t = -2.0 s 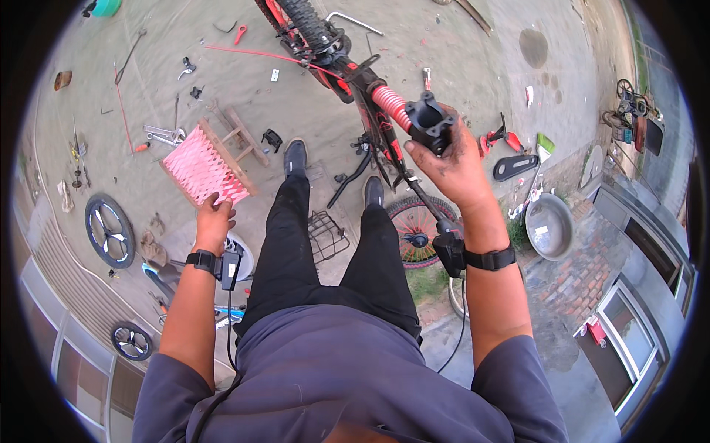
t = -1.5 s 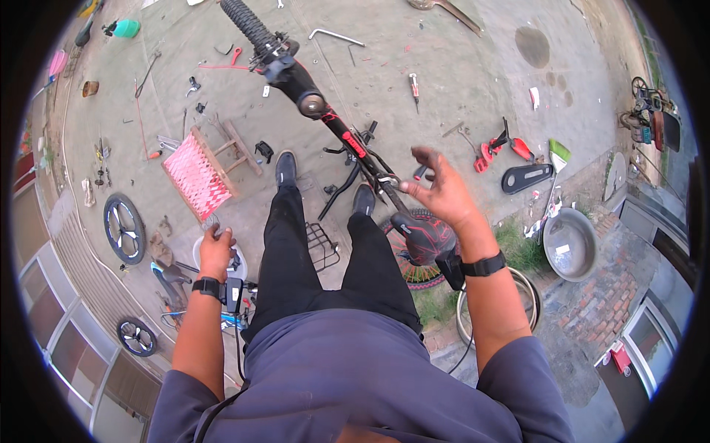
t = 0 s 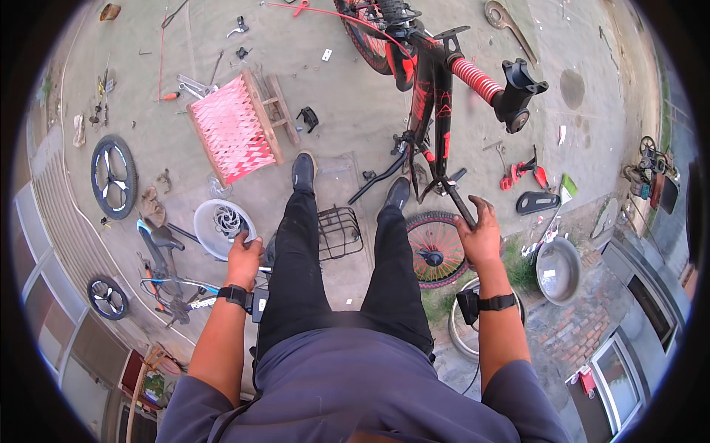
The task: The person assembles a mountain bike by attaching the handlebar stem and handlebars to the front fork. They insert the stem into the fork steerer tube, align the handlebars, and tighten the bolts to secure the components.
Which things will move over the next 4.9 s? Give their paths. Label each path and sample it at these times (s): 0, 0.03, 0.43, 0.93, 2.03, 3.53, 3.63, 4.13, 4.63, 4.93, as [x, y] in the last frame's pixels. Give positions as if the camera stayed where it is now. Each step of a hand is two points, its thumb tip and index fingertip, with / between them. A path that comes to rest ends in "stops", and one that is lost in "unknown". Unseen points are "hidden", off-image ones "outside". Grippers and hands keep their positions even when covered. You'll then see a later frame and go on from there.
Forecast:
black and red mountain bike: [428, 94] [428, 95] [429, 94] [429, 94] [429, 95] [433, 96] [433, 96] [434, 94] [451, 105] [451, 105]
left hand: [258, 239]/[248, 232] [259, 239]/[249, 233] [266, 241]/[255, 234] [272, 240]/[261, 234] stops
right hand: [460, 219]/[474, 198] [459, 219]/[472, 198] [454, 225]/[464, 205] [468, 225]/[480, 210] [468, 224]/[479, 210] [460, 210]/[467, 198] [457, 211]/[464, 198] [444, 217]/[448, 205] [434, 217]/[438, 204] [426, 214]/[429, 203]

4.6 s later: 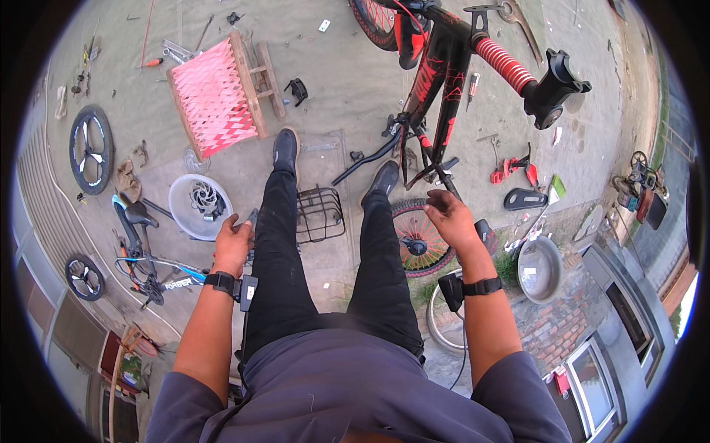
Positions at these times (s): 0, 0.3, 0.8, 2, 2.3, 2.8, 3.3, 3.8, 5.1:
black handlebar: [373, 156] [373, 156] [373, 156] [385, 157] [386, 155] [376, 147] [353, 131] [344, 119] [346, 101]
left hand: [248, 222]/[237, 215] [252, 223]/[242, 217] [296, 192]/[291, 188] [290, 159]/[289, 158] [293, 155]/[292, 156] [303, 159]/[303, 157] [309, 166]/[310, 164] [313, 167]/[313, 165] [307, 173]/[310, 170]
right hand: [427, 208]/[432, 194] [419, 204]/[423, 193] [387, 186]/[390, 177] [381, 155]/[382, 158] [379, 153]/[389, 155] [362, 154]/[375, 152] [345, 146]/[358, 138] [336, 134]/[345, 130] [342, 114]/[354, 109]

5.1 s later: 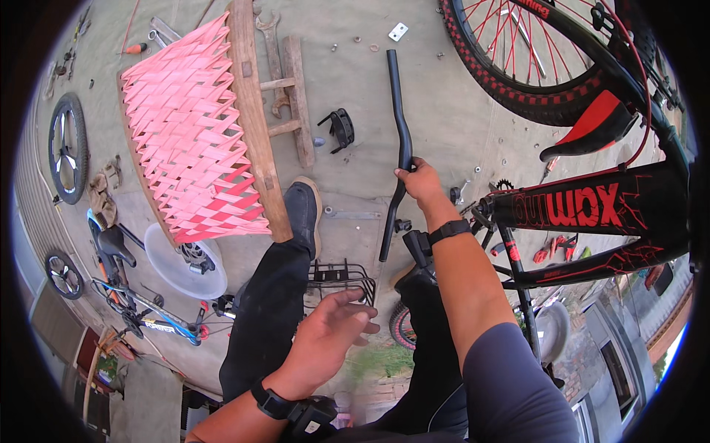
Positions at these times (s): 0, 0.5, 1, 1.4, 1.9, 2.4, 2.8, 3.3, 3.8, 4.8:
black folding hex key multi-tool: [339, 128] [339, 128] [344, 125] [381, 257] outside outside [595, 438] hidden hidden hidden
left hand: [361, 315]/[360, 295] [353, 313]/[355, 291] [343, 313]/[347, 292] [334, 293]/[325, 276] outside/[420, 419] outside/[527, 424] [582, 434]/[574, 409] [591, 438]/[593, 410] [593, 438]/[591, 411] unknown
right hand: [396, 170]/[410, 162] [359, 153]/[370, 129] [345, 141]/[358, 117] [377, 268]/[385, 231] outside/[443, 416] outside/[542, 419] [573, 438]/[584, 398] [581, 432]/[615, 392] outside/[610, 425] unknown

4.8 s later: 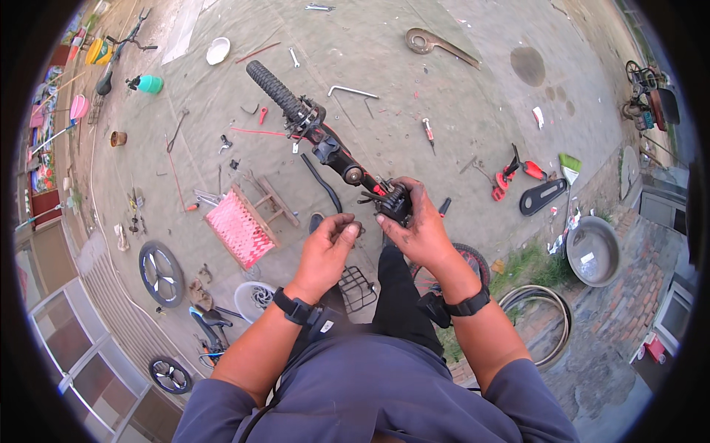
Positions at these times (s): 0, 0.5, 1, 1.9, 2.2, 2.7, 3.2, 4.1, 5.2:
black folding hex key multi-tool: [393, 202] [384, 187] [382, 188] [389, 195] [391, 199] [391, 199] [392, 205] [378, 203] [345, 199]
left hand: [352, 227]/[352, 219] [343, 219]/[342, 211] [343, 214]/[339, 209] [360, 181]/[357, 166] [359, 175]/[361, 168] [363, 178]/[362, 168] [362, 178]/[362, 170] [360, 169]/[352, 161] [309, 137]/[316, 121]
right hand: [382, 218]/[398, 182] [384, 201]/[384, 166] [385, 202]/[378, 166] [376, 215]/[386, 181] [376, 213]/[389, 194] [374, 210]/[394, 190] [370, 208]/[394, 196] [360, 211]/[366, 165] [338, 202]/[345, 167]

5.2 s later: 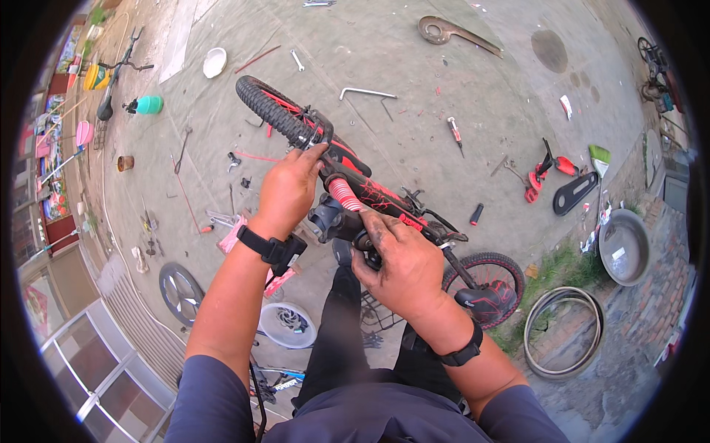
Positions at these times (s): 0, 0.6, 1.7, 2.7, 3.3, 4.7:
left hand: [317, 165]/[323, 144] [315, 170]/[314, 158] [318, 164]/[314, 156] [307, 174]/[307, 171] [305, 178]/[305, 171] [323, 184]/[344, 186]

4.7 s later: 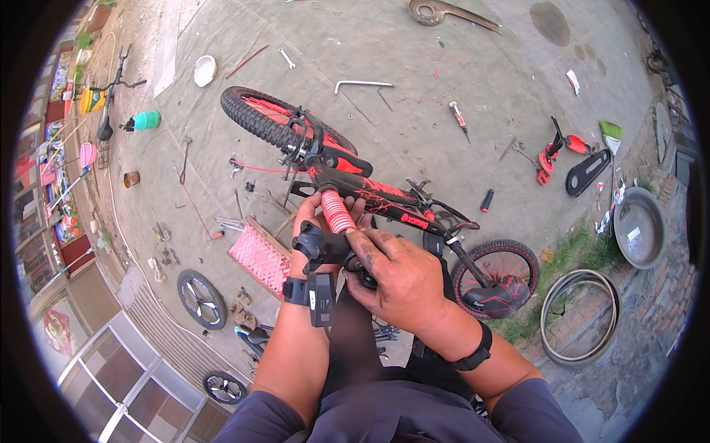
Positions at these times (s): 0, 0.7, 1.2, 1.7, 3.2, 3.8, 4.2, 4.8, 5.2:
black and red mountain bike: [368, 196] [369, 196] [367, 194] [366, 195] [362, 195] [363, 196] [360, 195] [358, 197] [332, 207]
black folding hex key multi-tool: [362, 271] [361, 271] [362, 272] [362, 273] [364, 270] [365, 270] [367, 270] [368, 270] [380, 266]
left hand: [316, 194]/[338, 195] [321, 195]/[343, 198] [321, 196]/[344, 198] [318, 191]/[337, 199] [304, 204]/[302, 201] [296, 198]/[290, 186] [297, 200]/[292, 186] [300, 202]/[292, 186] [301, 244]/[293, 230]
right hand: [358, 274]/[350, 230] [356, 276]/[350, 232] [356, 277]/[349, 233] [358, 277]/[350, 234] [361, 277]/[352, 234] [361, 276]/[352, 233] [362, 277]/[353, 232] [361, 273]/[354, 231] [372, 270]/[365, 227]

